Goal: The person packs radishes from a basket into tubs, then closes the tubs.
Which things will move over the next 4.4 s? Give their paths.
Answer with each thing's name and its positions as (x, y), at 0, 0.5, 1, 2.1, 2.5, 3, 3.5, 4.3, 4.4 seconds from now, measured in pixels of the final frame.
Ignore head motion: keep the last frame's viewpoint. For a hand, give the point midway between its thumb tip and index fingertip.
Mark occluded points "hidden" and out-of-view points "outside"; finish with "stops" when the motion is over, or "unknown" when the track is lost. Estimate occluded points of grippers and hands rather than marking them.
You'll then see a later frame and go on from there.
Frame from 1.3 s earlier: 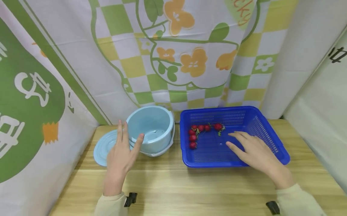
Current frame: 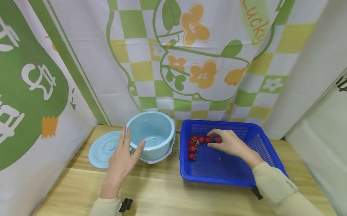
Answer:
right hand: (209, 140) (201, 142) (195, 142) (196, 140) (197, 138) (197, 141) (196, 141) (194, 135) (193, 135)

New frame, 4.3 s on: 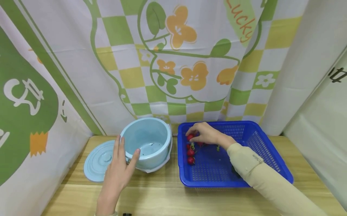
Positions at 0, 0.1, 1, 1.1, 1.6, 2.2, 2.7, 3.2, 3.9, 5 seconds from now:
red radish with green leaves: (190, 137) (190, 137) (174, 126) (171, 124) (158, 129) (151, 134) (151, 139) (152, 143) (152, 145) (152, 146)
right hand: (190, 138) (189, 138) (176, 126) (175, 123) (161, 128) (153, 134) (153, 139) (154, 143) (154, 146) (154, 147)

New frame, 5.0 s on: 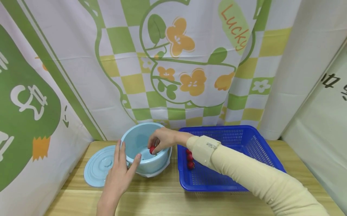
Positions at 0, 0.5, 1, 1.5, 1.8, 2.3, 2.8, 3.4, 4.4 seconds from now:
right hand: (154, 151) (154, 151) (153, 149) (160, 136) (173, 128) (191, 130) (194, 144) (191, 149) (189, 150)

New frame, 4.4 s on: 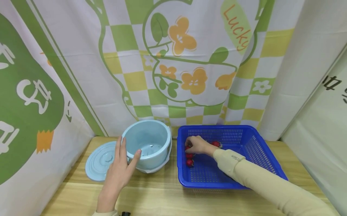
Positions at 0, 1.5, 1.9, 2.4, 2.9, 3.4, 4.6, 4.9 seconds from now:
red radish with thin root: (188, 147) (188, 145) (188, 140) (185, 131) (182, 129) (170, 130) (151, 139) (150, 142)
right hand: (189, 149) (188, 146) (188, 141) (186, 131) (183, 129) (171, 129) (152, 141) (151, 145)

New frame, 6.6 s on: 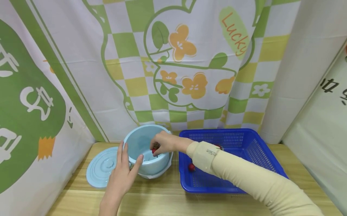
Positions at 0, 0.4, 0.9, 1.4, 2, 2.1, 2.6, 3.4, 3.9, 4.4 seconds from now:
right hand: (155, 153) (155, 153) (155, 154) (155, 154) (153, 150) (154, 148) (169, 132) (190, 147) (191, 154) (192, 159)

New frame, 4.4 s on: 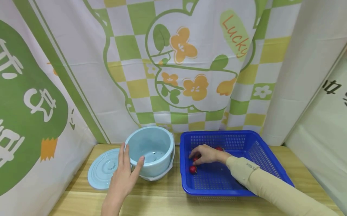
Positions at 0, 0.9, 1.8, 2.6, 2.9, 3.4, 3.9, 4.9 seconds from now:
round red radish: (196, 160) (196, 160) (195, 160) (193, 157) (192, 154) (190, 149) (186, 143) (177, 136)
right hand: (194, 161) (196, 162) (196, 162) (194, 158) (193, 155) (190, 151) (186, 144) (176, 137)

